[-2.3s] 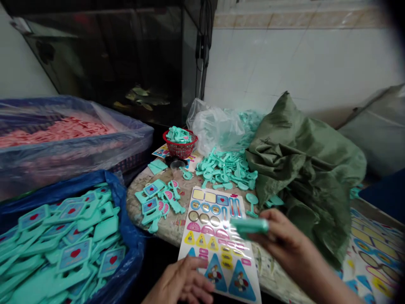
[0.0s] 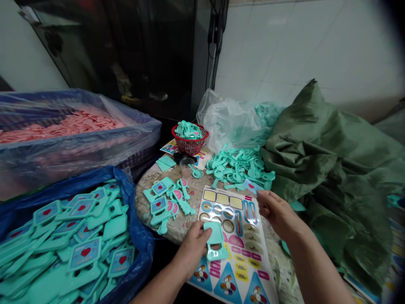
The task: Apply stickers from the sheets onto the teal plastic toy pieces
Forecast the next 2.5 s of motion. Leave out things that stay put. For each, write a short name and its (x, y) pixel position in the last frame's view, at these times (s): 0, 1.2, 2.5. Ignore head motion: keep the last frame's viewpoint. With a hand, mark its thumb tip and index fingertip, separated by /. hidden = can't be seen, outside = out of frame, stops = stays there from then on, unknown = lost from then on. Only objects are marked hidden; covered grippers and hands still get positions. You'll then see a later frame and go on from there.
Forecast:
teal square toy with handle: (215, 240) (217, 262) (162, 234)
glossy sticker sheet: (232, 245) (232, 245) (223, 245)
blue heart sticker: (252, 187) (218, 252) (160, 229)
left hand: (217, 227)/(213, 227) (202, 230)/(215, 244) (151, 232)/(158, 221)
right hand: (258, 193)/(263, 203) (226, 259)/(237, 261) (223, 263)/(227, 257)

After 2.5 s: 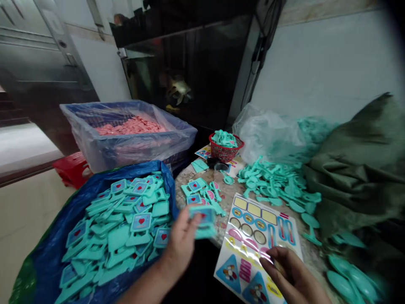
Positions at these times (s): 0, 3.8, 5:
teal square toy with handle: (202, 221) (154, 233) (154, 233)
glossy sticker sheet: (256, 249) (264, 254) (264, 254)
blue heart sticker: (202, 216) (157, 228) (157, 228)
teal hooked toy tool: hidden (255, 212) (222, 249)
left hand: (201, 213)/(203, 208) (229, 245)/(234, 249) (224, 237)/(226, 237)
right hand: (260, 260)/(262, 260) (258, 207)/(254, 212) (253, 251)/(244, 253)

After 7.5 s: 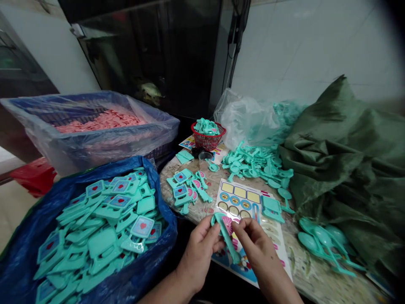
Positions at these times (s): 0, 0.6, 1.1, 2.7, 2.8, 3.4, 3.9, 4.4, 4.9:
teal hooked toy tool: hidden hidden hidden (268, 194) (248, 209) (236, 229) (225, 223) stops
left hand: (221, 223)/(227, 216) (224, 230)/(230, 218) (227, 232)/(230, 225) (197, 216)/(200, 198) (216, 230)/(224, 206) (234, 243)/(239, 243) (225, 224)/(228, 230) (229, 218)/(225, 217) (231, 218)/(226, 216)
right hand: (233, 222)/(239, 232) (234, 226)/(241, 233) (229, 230)/(237, 236) (269, 187)/(268, 200) (258, 207)/(254, 219) (240, 251)/(224, 247) (256, 220)/(253, 229) (247, 218)/(248, 224) (243, 218)/(245, 221)

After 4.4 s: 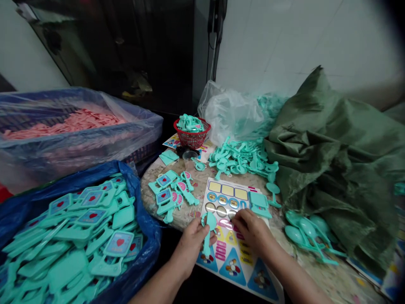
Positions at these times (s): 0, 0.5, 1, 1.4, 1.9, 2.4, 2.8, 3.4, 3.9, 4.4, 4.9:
glossy sticker sheet: (235, 236) (235, 236) (240, 249) (239, 244) (234, 226) stops
teal hooked toy tool: (209, 230) (209, 230) (208, 229) (209, 229) (211, 231) (204, 221) (216, 236) (235, 268) (236, 276) (235, 275) (236, 279)
pink semicircle sticker: (225, 223) (225, 223) (227, 229) (229, 227) (260, 263) (244, 271) (258, 295) (248, 272) (241, 270) (237, 266) (237, 267)
left hand: (214, 224)/(212, 221) (216, 224)/(212, 220) (216, 226)/(212, 220) (216, 226)/(211, 220) (216, 226)/(212, 225) (209, 221)/(207, 217) (223, 240)/(221, 227) (233, 273)/(240, 256) (239, 285)/(240, 264) (237, 284)/(239, 263) (241, 293)/(241, 268)
right hand: (235, 219)/(236, 224) (231, 219)/(233, 222) (233, 225)/(238, 228) (229, 228)/(238, 233) (265, 260)/(269, 275) (254, 268)/(257, 280) (264, 290)/outside (258, 277)/(260, 287) (252, 279)/(256, 285) (249, 277)/(253, 285) (251, 282)/(256, 292)

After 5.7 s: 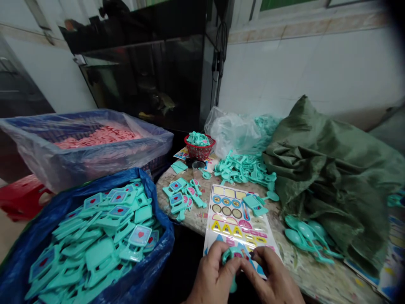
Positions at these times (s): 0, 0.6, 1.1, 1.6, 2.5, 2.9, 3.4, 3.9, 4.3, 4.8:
teal hooked toy tool: (232, 260) (99, 204) stops
pink semicircle sticker: (237, 253) (100, 202) stops
plain teal square toy: (255, 204) (255, 204) (253, 204) (221, 236) (254, 192) (244, 189) hidden hidden hidden hidden
teal hooked toy tool: hidden hidden hidden hidden hidden hidden (226, 176) (240, 187) (220, 241) (226, 230)
right hand: (241, 261)/(250, 263) (256, 227)/(255, 229) (255, 213)/(256, 216) (227, 267)/(224, 269) (263, 203)/(261, 213) (244, 180)/(242, 180) (228, 179)/(230, 178) (243, 181)/(246, 191) (247, 230)/(242, 232) (254, 221)/(256, 224)

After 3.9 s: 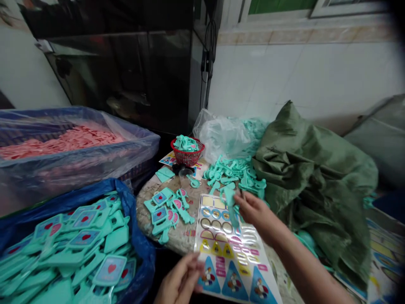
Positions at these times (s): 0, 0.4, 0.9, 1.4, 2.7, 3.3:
teal hooked toy tool: (230, 203) (209, 273) (216, 256) (216, 255) (229, 282) (227, 282)
pink semicircle sticker: (235, 240) (235, 240) (235, 240) (235, 241) (231, 262) (224, 265)
right hand: (234, 197)/(236, 208) (239, 255)/(233, 255) (245, 236)/(247, 240) (242, 237)/(246, 241) (238, 266)/(246, 273) (232, 270)/(240, 276)

